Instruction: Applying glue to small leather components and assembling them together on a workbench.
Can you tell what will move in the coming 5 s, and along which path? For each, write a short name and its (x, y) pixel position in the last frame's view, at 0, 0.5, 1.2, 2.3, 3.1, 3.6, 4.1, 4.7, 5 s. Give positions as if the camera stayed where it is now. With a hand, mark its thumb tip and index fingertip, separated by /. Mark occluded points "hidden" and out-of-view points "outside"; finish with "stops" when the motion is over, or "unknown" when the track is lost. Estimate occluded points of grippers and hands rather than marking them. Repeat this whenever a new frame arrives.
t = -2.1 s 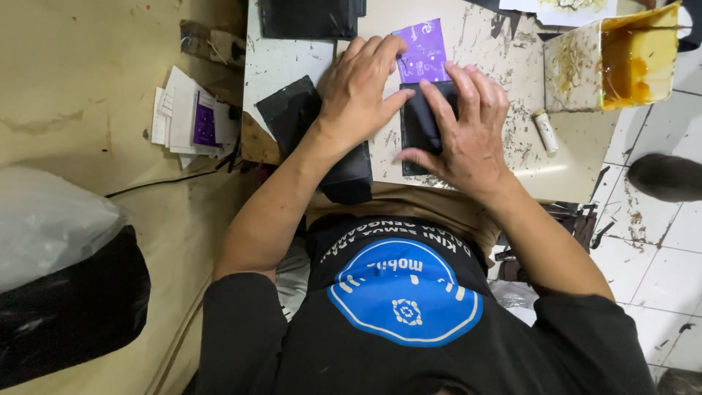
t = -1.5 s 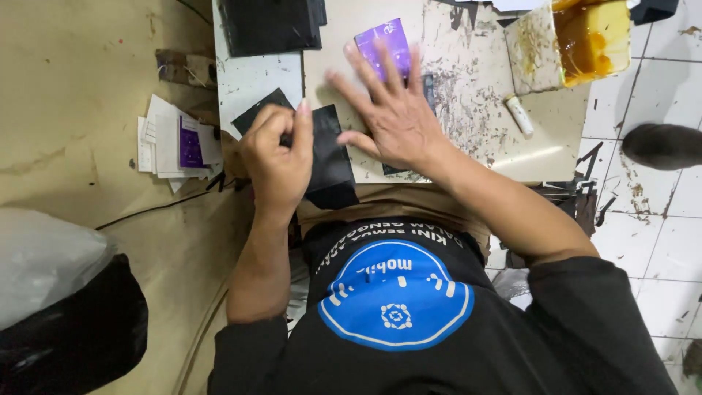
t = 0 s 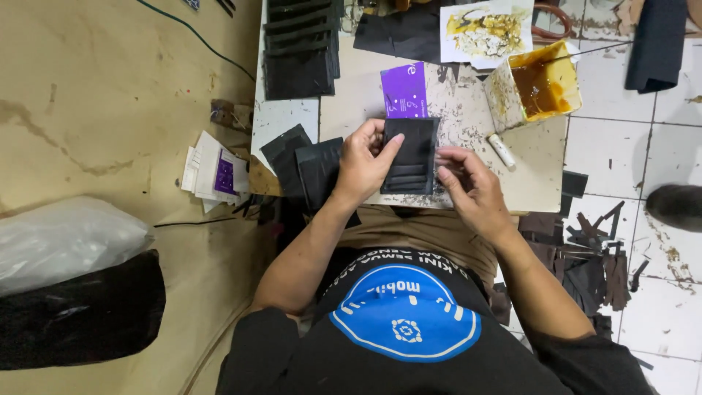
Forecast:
black leather card holder: (409, 156) (410, 181) (404, 178) (414, 163) (414, 163) (418, 163) (400, 159) stops
purple plastic card: (405, 93) (435, 120) (421, 77) (412, 81) stops
white glue applicator stick: (501, 150) (501, 150) (501, 150) (501, 150) (542, 142) (580, 62) (526, 66) (559, 72) (536, 153)
black leather panel with glued border: (321, 172) (321, 172) (321, 172) (327, 178) (291, 144) stops
left hand: (400, 138)/(398, 132) (411, 168)/(404, 152) (396, 181)/(384, 158) (329, 172)/(316, 137) (404, 144)/(390, 116) (407, 143)/(396, 130) (392, 139)/(385, 123) stops
right hand: (439, 168)/(438, 152) (436, 129)/(442, 131) (433, 62)/(441, 40) (499, 163)/(524, 151) (551, 147)/(564, 141) (589, 67)/(588, 55) (536, 70)/(529, 56) (569, 64)/(562, 50) (553, 142)/(532, 130)

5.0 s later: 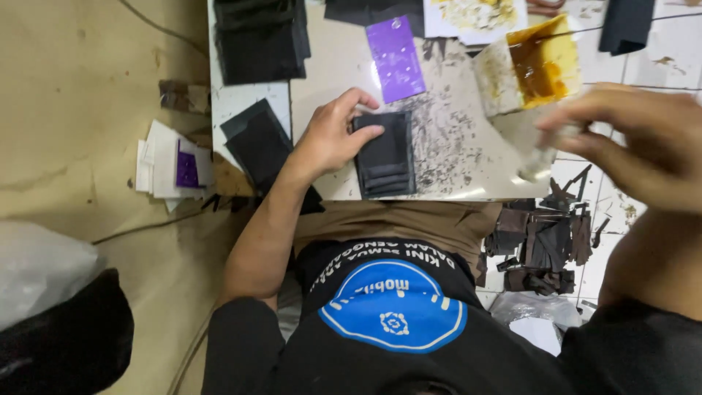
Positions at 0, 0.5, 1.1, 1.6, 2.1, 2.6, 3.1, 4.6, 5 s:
white glue applicator stick: (545, 154) (463, 115) (413, 97) (409, 103) (412, 154) (458, 175) (562, 46) (358, 108) (363, 143)
left hand: (380, 128)/(375, 112) (388, 151)/(381, 121) (384, 146)/(383, 123) (386, 150)/(382, 123) (387, 151)/(383, 123) (390, 150)/(383, 123) (373, 131)/(363, 109) (345, 113)/(344, 88) (349, 112)/(344, 88)
right hand: (564, 141)/(540, 126) (473, 104)/(468, 94) (420, 88)/(415, 77) (417, 95)/(409, 85) (420, 150)/(409, 140) (473, 180)/(462, 163) (573, 44)/(568, 32) (363, 97)/(360, 89) (362, 134)/(361, 131)

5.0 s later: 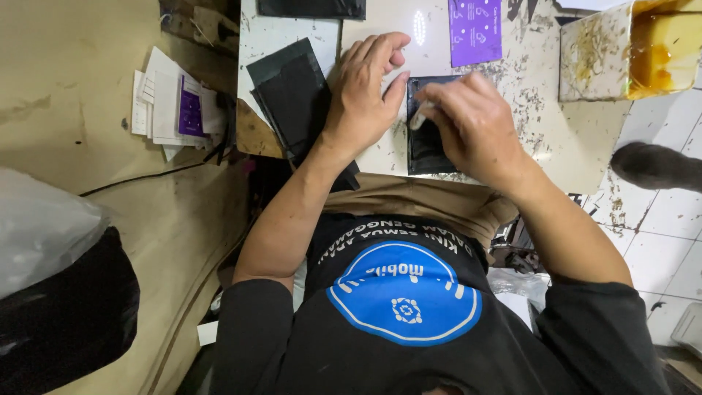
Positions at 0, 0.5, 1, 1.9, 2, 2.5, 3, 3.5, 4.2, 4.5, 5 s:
black leather card holder: (437, 125) (437, 125) (453, 129) (445, 121) (442, 122) (440, 122) (438, 121) (438, 123) (453, 126) stops
white glue applicator stick: (421, 115) (453, 172) outside (611, 152) (579, 140) (492, 95) (480, 147) outside (660, 40) (602, 154) (421, 105)
left hand: (404, 74)/(408, 43) (397, 74)/(411, 46) (438, 107)/(424, 74) (422, 127)/(412, 82) (426, 125)/(409, 87) (427, 127)/(412, 85) (425, 127)/(411, 86) (421, 117)/(412, 86) (424, 117)/(417, 92) (404, 101)/(396, 74) (403, 100)/(391, 71)
right hand: (423, 104)/(423, 100) (459, 172)/(451, 159) outside (628, 149)/(624, 125) (592, 143)/(594, 124) (504, 86)/(497, 78) (490, 151)/(479, 144) outside (677, 40)/(669, 15) (624, 145)/(615, 131) (431, 95)/(429, 92)

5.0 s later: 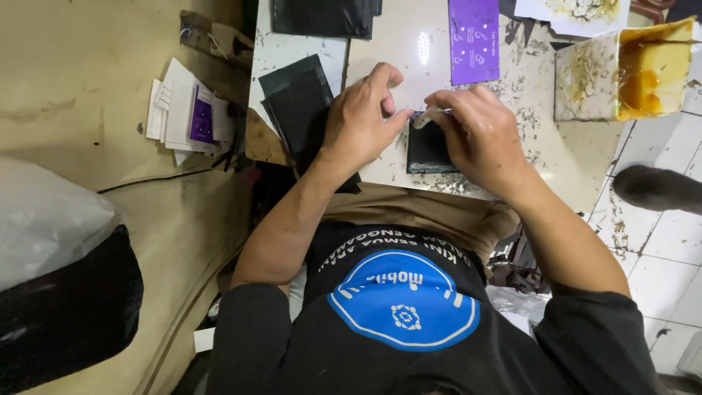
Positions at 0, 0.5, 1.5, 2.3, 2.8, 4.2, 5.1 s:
white glue applicator stick: (427, 117) (422, 168) (420, 128) (548, 118) (533, 113) (544, 117) hidden
thin black lining sheet: hidden hidden hidden hidden outside outside (482, 4)
left hand: (410, 113)/(399, 85) (410, 113)/(399, 82) (413, 112)/(402, 82) (417, 32)/(426, 18) outside outside outside
right hand: (436, 108)/(435, 105) (431, 162)/(422, 156) (438, 121)/(433, 122) (565, 133)/(574, 133) (547, 130)/(555, 134) (565, 136)/(576, 137) (548, 59)/(568, 19)

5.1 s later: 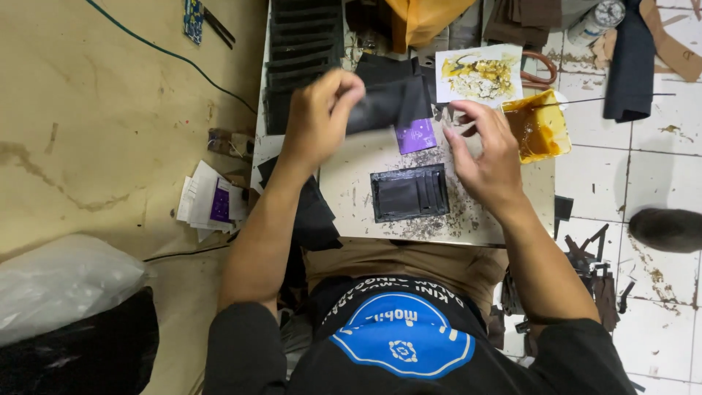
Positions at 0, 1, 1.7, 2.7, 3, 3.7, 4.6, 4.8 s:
thin black lining sheet: (386, 105) (406, 193) (403, 184) stops
left hand: (358, 92)/(361, 97) (378, 203)/(373, 209) (380, 194)/(371, 205) (380, 193)/(370, 205) (380, 195)/(370, 204) (384, 200)/(383, 183) (380, 198)/(379, 174) (379, 197)/(378, 176)
right hand: (448, 131)/(451, 106) (434, 197)/(446, 205) (427, 186)/(443, 196) (432, 185)/(427, 176) (434, 188)/(427, 176) (437, 186)/(429, 177) (386, 207)/(396, 171) (411, 210)/(426, 172)

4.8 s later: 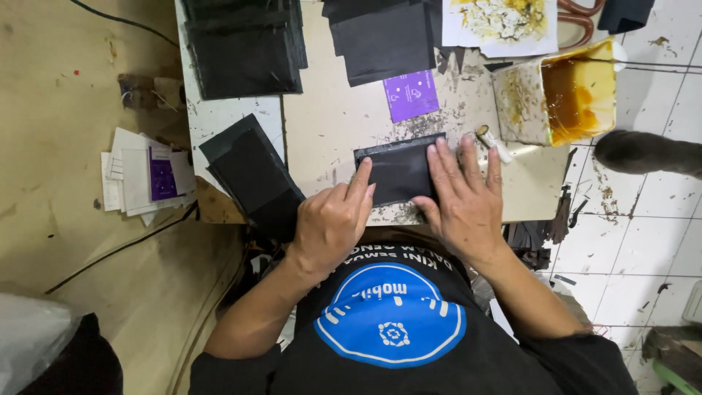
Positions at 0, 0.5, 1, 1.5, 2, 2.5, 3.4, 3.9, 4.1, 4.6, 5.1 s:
black leather card holder: (401, 170) (399, 167) (396, 173) (391, 186) (405, 174) (403, 177) (401, 183) (409, 185) (411, 179) (408, 175) (407, 217)
thin black lining sheet: (403, 174) (401, 174) (398, 181) (390, 193) (407, 179) (404, 180) (402, 186) (410, 188) (412, 182) (409, 177) (404, 217)
left hand: (371, 189)/(370, 162) (386, 196)/(379, 167) (363, 196)/(359, 172) (338, 191)/(358, 172) (440, 212)/(431, 146) (426, 249)/(417, 186) (315, 238)/(304, 268) (378, 197)/(367, 164) (404, 191)/(373, 152) (397, 187)/(372, 162) (418, 191)/(415, 158)
right hand: (410, 198)/(428, 148) (409, 191)/(417, 142) (426, 167)/(436, 135) (353, 206)/(369, 129) (437, 140)/(425, 67) (420, 169)/(440, 83) (356, 199)/(322, 124) (505, 159)/(433, 70) (641, 140)/(575, 31) (595, 199)/(512, 109) (493, 194)/(495, 184)

